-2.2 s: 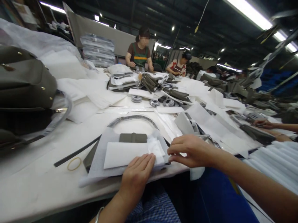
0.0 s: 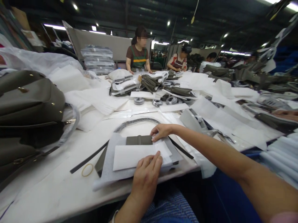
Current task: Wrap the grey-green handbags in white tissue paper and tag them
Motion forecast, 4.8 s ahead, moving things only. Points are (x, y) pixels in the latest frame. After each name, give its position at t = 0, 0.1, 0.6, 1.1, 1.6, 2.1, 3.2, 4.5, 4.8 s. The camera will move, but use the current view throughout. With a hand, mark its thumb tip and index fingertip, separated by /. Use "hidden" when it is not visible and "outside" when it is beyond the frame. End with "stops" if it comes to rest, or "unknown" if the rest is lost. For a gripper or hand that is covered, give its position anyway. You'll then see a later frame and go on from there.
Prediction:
tissue-wrapped grey-green handbag: (136, 154) (137, 154) (137, 153) (141, 153) (142, 152) (131, 142) (118, 138) (140, 121) (161, 135)
left hand: (157, 165)/(162, 157) (156, 165)/(162, 156) (160, 172)/(163, 161) (119, 172)/(133, 161) (114, 174)/(133, 161) (113, 165)/(114, 157) (105, 158)/(93, 149) (123, 152)/(113, 140) (146, 155)/(153, 147)
right hand: (152, 142)/(151, 139) (152, 139)/(151, 138) (164, 173)/(157, 156) (167, 180)/(156, 174) (153, 190)/(151, 183) (140, 183)/(140, 172) (191, 135)/(187, 136) (138, 180)/(139, 157) (137, 175)/(134, 161)

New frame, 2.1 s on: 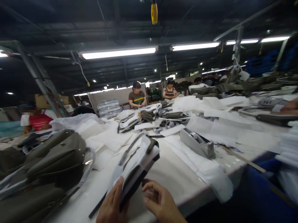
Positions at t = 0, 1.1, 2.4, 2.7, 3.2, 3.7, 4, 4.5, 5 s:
tissue-wrapped grey-green handbag: (134, 168) (124, 166) (137, 147) (156, 156) (154, 162) (152, 167) (150, 168) stops
left hand: (122, 196)/(121, 183) (115, 189)/(106, 177) (128, 177)/(119, 165) (148, 178)/(150, 167) (150, 184)/(155, 174) (151, 187)/(157, 177) stops
right hand: (143, 202)/(143, 194) (187, 151)/(185, 153) (147, 211)/(146, 185) (144, 204)/(140, 190) (148, 213)/(146, 214) (140, 152)/(145, 156) (137, 154)/(141, 157) (133, 152)/(135, 153) (133, 148)/(134, 150)

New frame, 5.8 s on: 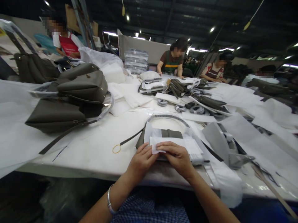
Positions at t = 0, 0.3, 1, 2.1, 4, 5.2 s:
tissue-wrapped grey-green handbag: (171, 143) (172, 144) (169, 143) (169, 144) (166, 139) (169, 143)
narrow white tissue strip: (157, 144) (157, 147) (157, 151) (157, 152) (156, 153) (155, 169)
right hand: (162, 150)/(157, 149) (165, 156)/(157, 155) (167, 135)/(164, 130) (161, 145)/(156, 143) (153, 135)/(150, 133) (165, 185)/(156, 180)

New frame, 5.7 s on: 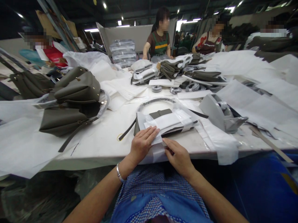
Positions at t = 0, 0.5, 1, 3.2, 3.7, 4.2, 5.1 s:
narrow white tissue strip: (156, 147) (158, 152) (160, 161) hidden hidden hidden (158, 142)
right hand: (166, 147)/(160, 138) (163, 157)/(153, 155) (168, 172)/(157, 170) unknown

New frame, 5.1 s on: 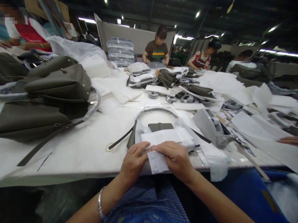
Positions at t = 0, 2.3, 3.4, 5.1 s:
narrow white tissue strip: (156, 158) (151, 139) (150, 139) (150, 143)
piece of clear tape: hidden (229, 122) (203, 141) (145, 134)
left hand: (149, 155)/(153, 148) (145, 151)/(153, 141) (144, 150)/(153, 140) (143, 150)/(150, 143)
right hand: (161, 150)/(152, 150) (235, 118)/(233, 123) (213, 142)/(207, 143) unknown

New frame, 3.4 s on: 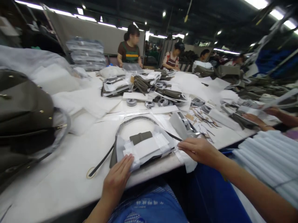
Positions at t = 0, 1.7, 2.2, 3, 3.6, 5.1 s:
piece of clear tape: (175, 147) (127, 150) (126, 142) (127, 147) (131, 145) hidden

